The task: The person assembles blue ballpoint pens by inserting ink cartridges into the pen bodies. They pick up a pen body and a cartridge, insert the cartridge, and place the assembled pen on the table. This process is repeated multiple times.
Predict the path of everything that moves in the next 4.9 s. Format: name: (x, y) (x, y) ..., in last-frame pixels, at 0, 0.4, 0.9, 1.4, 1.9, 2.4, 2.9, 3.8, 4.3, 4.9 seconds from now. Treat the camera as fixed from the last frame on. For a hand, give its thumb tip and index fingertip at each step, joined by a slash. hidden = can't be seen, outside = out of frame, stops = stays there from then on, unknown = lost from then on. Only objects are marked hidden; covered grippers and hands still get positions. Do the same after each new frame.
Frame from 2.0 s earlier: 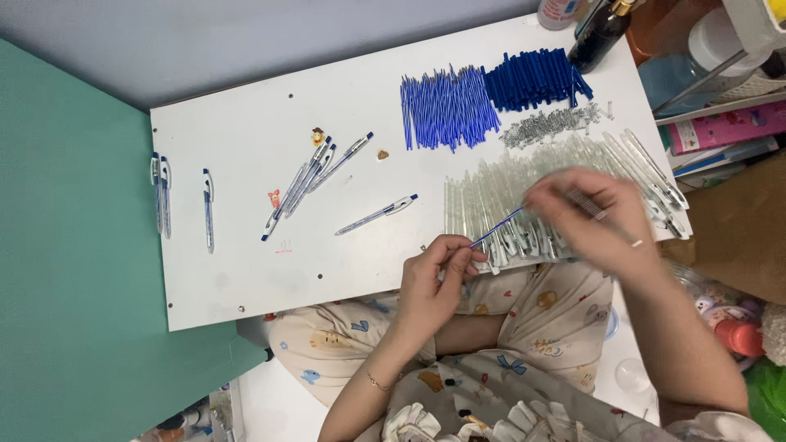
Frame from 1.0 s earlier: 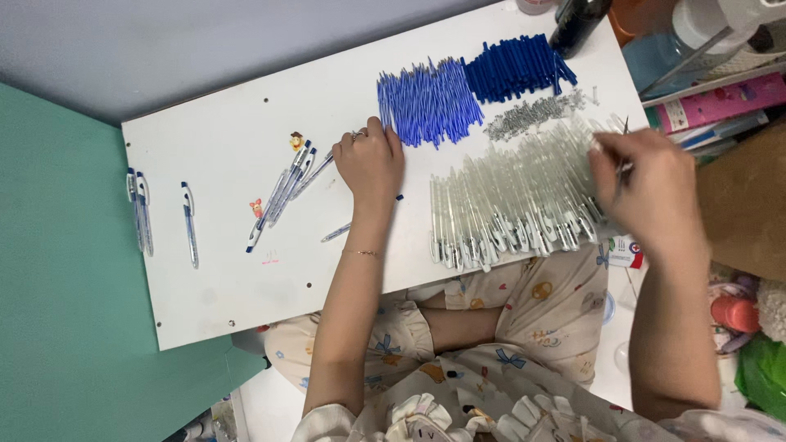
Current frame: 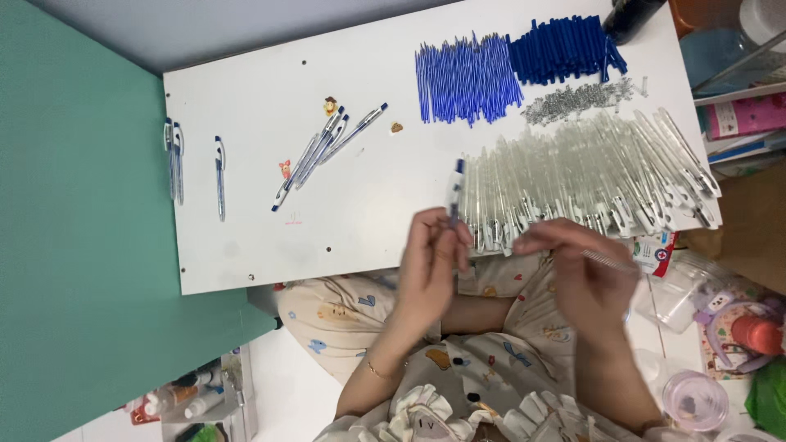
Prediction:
thin metal pick tool: (599, 258) (571, 293) (568, 312) (633, 297) (657, 312) (608, 312) (566, 312) hidden hidden (528, 218)
clear pen with white clip: (454, 215) (469, 252) (480, 260) (476, 262) (470, 287) (445, 280) (421, 264) (396, 245) (397, 251) (486, 208)
dark blue pen plunger: (459, 167) (486, 197) (510, 198) (508, 207) (548, 284) (519, 280) (502, 258) (581, 86) hidden hidden
left hand: (446, 233)/(455, 219) (470, 264)/(475, 248) (473, 273)/(476, 253) (475, 279)/(479, 261) (461, 294)/(496, 277) (458, 277)/(493, 269) (465, 251)/(486, 248) (406, 249)/(412, 231) (392, 247)/(401, 237) (459, 230)/(468, 215)
right hand: (560, 246)/(535, 229) (510, 262)/(497, 254) (530, 275)/(511, 262) (578, 253)/(557, 255) (570, 282)/(570, 272) (545, 288)/(536, 277) (528, 267)/(519, 253) (587, 99)/(592, 104) (561, 51)/(573, 48) (485, 195)/(467, 187)

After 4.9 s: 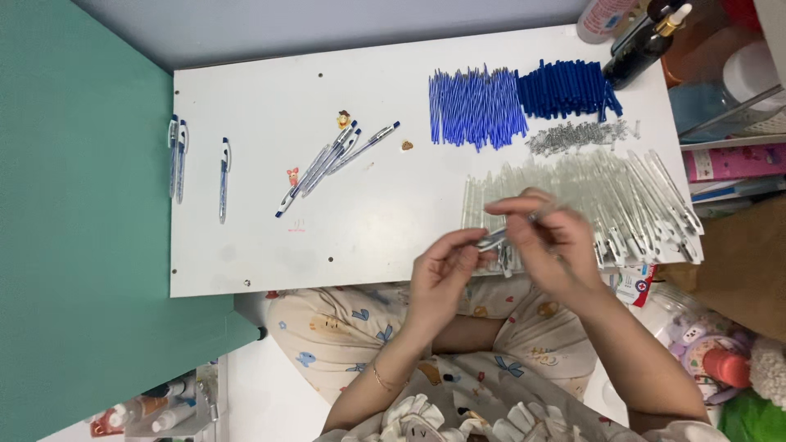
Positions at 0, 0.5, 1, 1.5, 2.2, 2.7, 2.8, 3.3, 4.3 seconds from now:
thin metal pick tool: (549, 241) (689, 245) hidden hidden hidden hidden (593, 225) (625, 277) (588, 306)
clear pen with white clip: (516, 228) (652, 194) (662, 129) (645, 112) hidden hidden hidden hidden hidden
blue ink cartridge: hidden (498, 236) (484, 194) (423, 103) (428, 114) stops
clear pen with white clip: (366, 146) (366, 146) (366, 146) (366, 146) (366, 146) (366, 146) (365, 144) (390, 163) (493, 280)
dark blue pen plunger: (397, 124) (397, 124) (397, 124) (397, 124) (397, 124) (397, 124) (390, 120) (414, 131) (507, 223)
left hand: (474, 248)/(482, 234) (472, 253)/(486, 242) (459, 212)/(460, 213) (417, 120)/(411, 132) (399, 157)/(397, 143) (361, 171)/(350, 150) (359, 170)/(351, 157) (367, 199)/(372, 187) (486, 293)/(492, 329)
right hand: (508, 216)/(490, 206) (671, 158)/(635, 177) (621, 139)/(638, 161) (620, 122)/(650, 144) (582, 199)/(602, 203) (573, 211)/(600, 210) (587, 212)/(593, 195) (584, 258)/(559, 248) (561, 288)/(581, 308)

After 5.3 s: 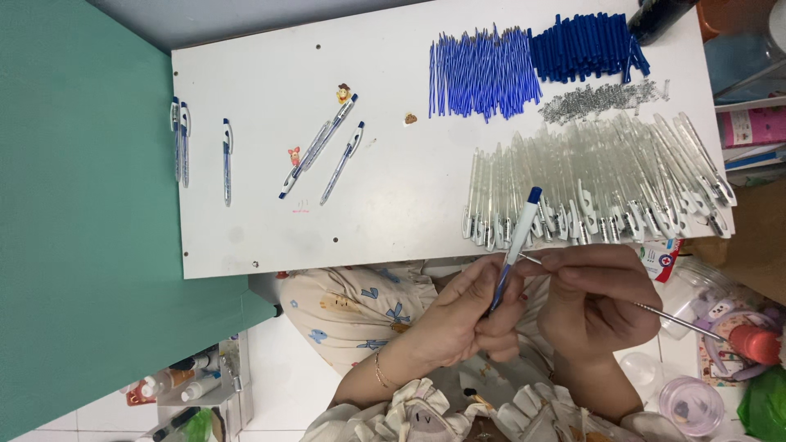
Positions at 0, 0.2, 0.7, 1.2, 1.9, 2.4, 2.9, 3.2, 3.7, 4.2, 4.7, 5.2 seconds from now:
thin metal pick tool: (620, 297) (623, 307) (606, 300) (683, 269) (594, 44) (590, 33) (533, 239) (571, 232) hidden hidden hidden hidden
clear pen with white clip: (510, 258) (511, 261) (514, 290) (448, 271) (419, 231) (402, 237) (480, 220) (531, 210) (642, 193) (670, 113) (670, 59) hidden
dark blue pen plunger: (534, 195) (537, 197) (569, 259) (582, 234) hidden hidden (527, 31) stops
blue ink cartridge: hidden hidden hidden hidden hidden hidden hidden hidden (503, 223) (480, 173) (433, 81) hidden
left hand: (493, 269)/(508, 303) (489, 276)/(510, 308) (494, 289)/(505, 304) (434, 273)/(458, 264) (415, 254)/(418, 229) (407, 252)/(406, 211) (428, 213)/(429, 207) (478, 235)/(494, 222) (484, 240)/(502, 234) (469, 183)/(474, 194) (422, 92)/(421, 113) (506, 49)/(500, 56)
right hand: (563, 273)/(572, 278) (560, 275)/(571, 285) (558, 265)/(563, 237) (618, 228)/(615, 214) (583, 41)/(594, 43) (570, 29)/(587, 30) (503, 233)/(483, 182) (530, 204)/(517, 196) (683, 171)/(668, 173) (628, 121)/(618, 131) (646, 77)/(666, 101) (733, 128)/(706, 127)

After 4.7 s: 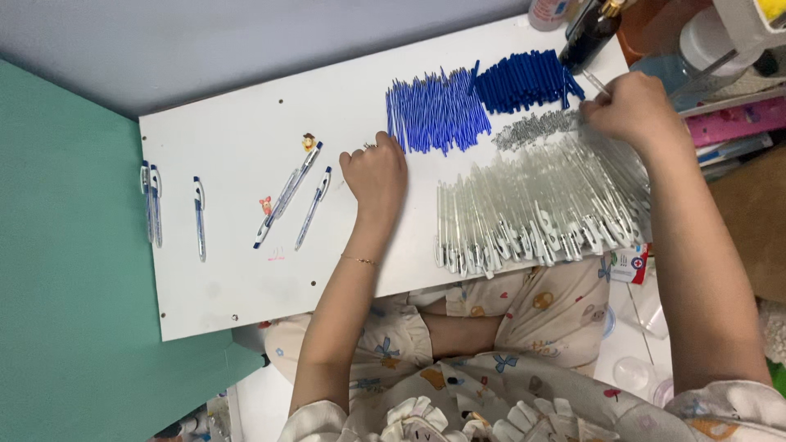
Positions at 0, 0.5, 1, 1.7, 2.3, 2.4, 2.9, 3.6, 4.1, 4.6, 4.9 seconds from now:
left hand: (384, 139)/(385, 159) (456, 95)/(451, 101) (481, 88)/(470, 98) (535, 279)/(545, 277) (406, 97)/(404, 107) (411, 96)/(405, 106) (480, 114)/(483, 103) (424, 157)/(414, 160) (427, 162)/(421, 163) (457, 254)/(451, 257) (452, 297)/(446, 305)
right hand: (585, 107)/(607, 127) (663, 153)/(641, 152) (664, 283)/(655, 282) (487, 318)/(508, 326) (517, 320)/(512, 275) (524, 301)/(530, 265) (547, 237)/(534, 219) (532, 228)/(529, 216) (533, 236)/(532, 225) (497, 245)/(508, 208) (489, 250)/(464, 238)

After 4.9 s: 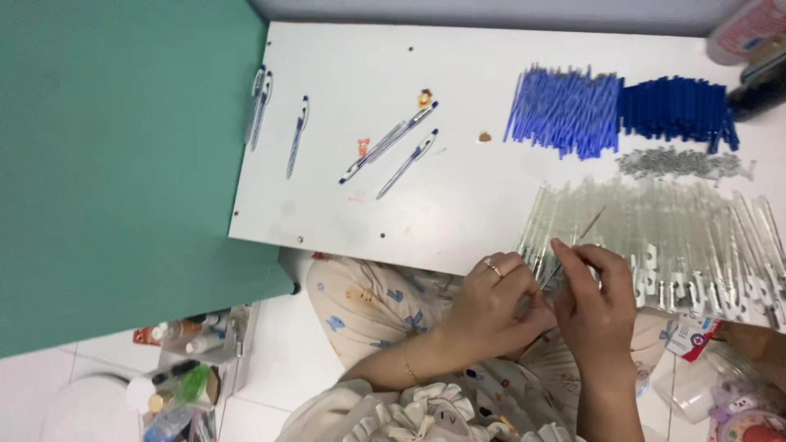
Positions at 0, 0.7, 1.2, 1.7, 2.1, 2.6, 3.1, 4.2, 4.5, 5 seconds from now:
thin metal pick tool: (582, 236) (640, 319) (582, 300) (600, 322) (606, 331) (636, 379) (645, 378) (597, 379) (623, 377) (713, 158)
clear pen with white clip: (408, 163) (426, 182) (493, 261) (508, 281) (515, 278) (521, 312) (519, 307) (512, 303) (472, 283) (500, 280)
dark blue pen plunger: (435, 131) (456, 144) (501, 200) (528, 230) (550, 222) (576, 274) (602, 327) (572, 324) (571, 315) hidden
left hand: (534, 295)/(529, 299) (415, 198)/(422, 194) (491, 272)/(509, 259) (501, 294)/(520, 278) (507, 296)/(526, 284) (473, 327)/(543, 300) (494, 313)/(535, 296) (534, 304)/(565, 308) (511, 294)/(537, 290) (456, 259)/(461, 258)
right hand: (582, 265)/(563, 243) (621, 290)/(625, 291) (556, 287)/(555, 285) (568, 303)/(569, 297) (575, 308)/(575, 299) (602, 328)/(593, 312) (609, 333)/(611, 322) (586, 344)/(577, 324) (592, 333)/(587, 322) (729, 128)/(732, 142)

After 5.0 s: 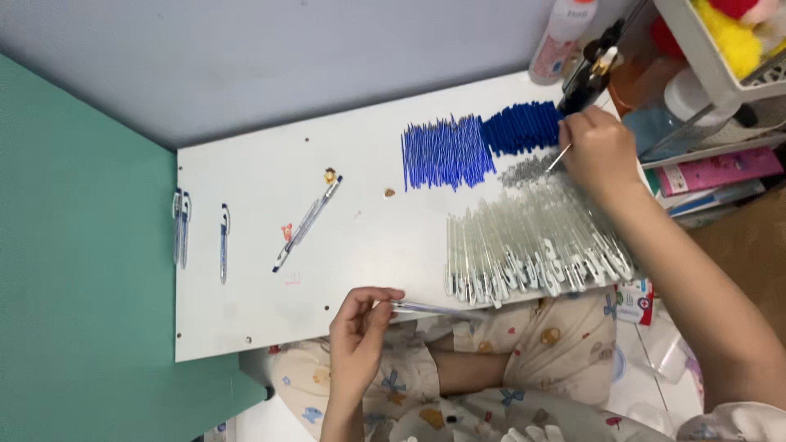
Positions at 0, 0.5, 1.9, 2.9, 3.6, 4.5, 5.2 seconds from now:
thin metal pick tool: (567, 149) hidden (608, 273) (553, 229) hidden (578, 336) (574, 343)
clear pen with white clip: (430, 308) (393, 268) (596, 222) hidden hidden hidden hidden
blue ink cartridge: hidden hidden (422, 252) (429, 221) hidden hidden hidden
left hand: (386, 302)/(391, 300) (390, 308)/(394, 289) (421, 272)/(430, 273) (434, 244)/(431, 236) (407, 300)/(408, 301) (459, 346)/(445, 352) (485, 174)/(491, 169)
right hand: (568, 124)/(575, 133) (564, 114)/(569, 120) (575, 226)/(561, 226) (502, 248)/(520, 222) (582, 316)/(579, 312) (568, 320)/(565, 320) (564, 321)/(564, 315)

